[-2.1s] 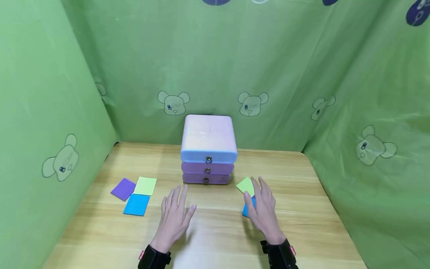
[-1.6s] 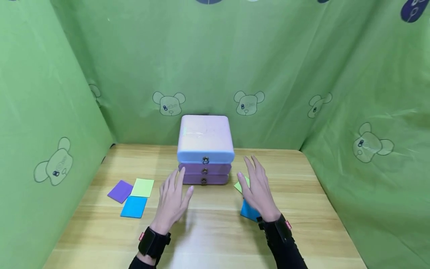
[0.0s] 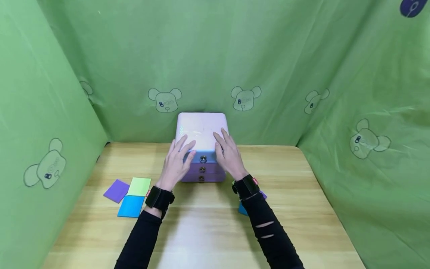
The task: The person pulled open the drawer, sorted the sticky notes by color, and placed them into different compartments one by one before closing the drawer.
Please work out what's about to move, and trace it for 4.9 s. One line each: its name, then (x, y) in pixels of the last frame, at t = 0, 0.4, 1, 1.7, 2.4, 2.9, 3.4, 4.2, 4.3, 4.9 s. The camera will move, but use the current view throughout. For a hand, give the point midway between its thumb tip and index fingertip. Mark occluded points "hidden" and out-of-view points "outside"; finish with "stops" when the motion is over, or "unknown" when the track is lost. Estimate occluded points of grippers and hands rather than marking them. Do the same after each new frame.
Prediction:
left hand: (206, 147) (206, 147) (206, 146) (207, 146) (207, 146) (204, 143) stops
right hand: (227, 138) (227, 137) (226, 134) (224, 132) (223, 131) (222, 131) (228, 134) (224, 157) (222, 160) (216, 163)

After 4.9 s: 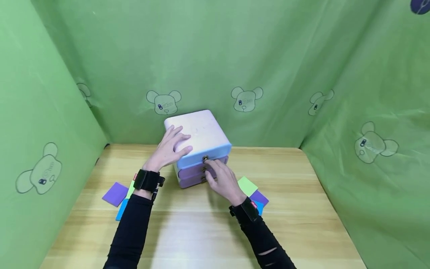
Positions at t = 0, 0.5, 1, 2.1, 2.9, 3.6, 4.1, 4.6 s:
light blue drawer: (205, 156) (205, 157) (207, 160) (208, 166) stops
right hand: (216, 166) (218, 169) (220, 176) (223, 186) (225, 192) (225, 191) (228, 190) (247, 186)

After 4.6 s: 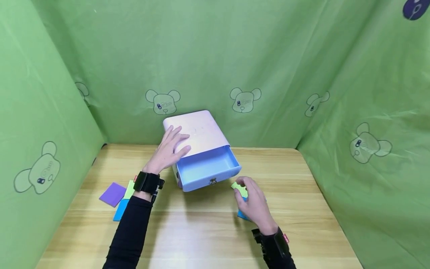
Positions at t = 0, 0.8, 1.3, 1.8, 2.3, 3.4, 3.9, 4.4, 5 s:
blue sticky note pad: (244, 211) (244, 211) (247, 206) (246, 203) (248, 203) (251, 208) (255, 197) (259, 189) (264, 183)
right hand: (245, 186) (259, 194) (256, 203) (255, 205) (258, 202) (266, 201) (271, 191) (275, 182) (277, 177)

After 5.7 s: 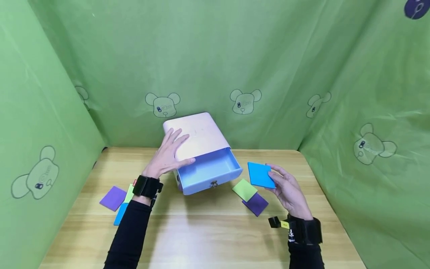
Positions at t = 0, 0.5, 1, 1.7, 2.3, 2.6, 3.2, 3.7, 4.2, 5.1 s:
blue sticky note pad: (261, 176) (256, 167) (248, 159) (234, 152) (224, 152) (219, 155) (214, 160) (211, 165) (210, 167) (209, 167)
right hand: (277, 166) (273, 159) (266, 153) (255, 145) (245, 145) (239, 146) (233, 152) (229, 155) (227, 157) (226, 158)

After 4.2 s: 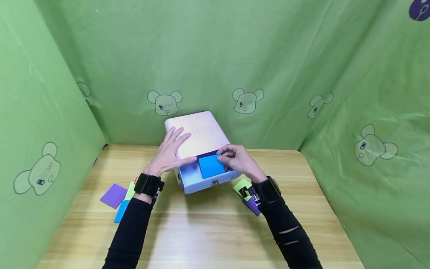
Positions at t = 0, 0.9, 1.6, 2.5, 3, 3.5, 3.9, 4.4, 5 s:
right hand: (229, 156) (228, 157) (229, 157) (235, 143) (227, 137) (222, 134) stops

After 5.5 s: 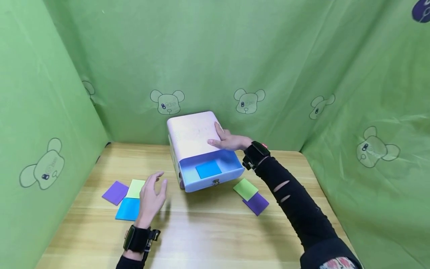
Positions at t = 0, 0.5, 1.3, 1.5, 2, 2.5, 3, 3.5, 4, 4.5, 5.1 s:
blue sticky note pad: (128, 209) (128, 209) (135, 208) (135, 207) (138, 213) (139, 216) (144, 215) (151, 201) (164, 182) (175, 172) (185, 167)
left hand: (176, 176) (149, 192) (141, 204) (141, 206) (142, 210) (142, 213) (145, 210) (149, 196) (160, 178) (171, 168) (184, 163)

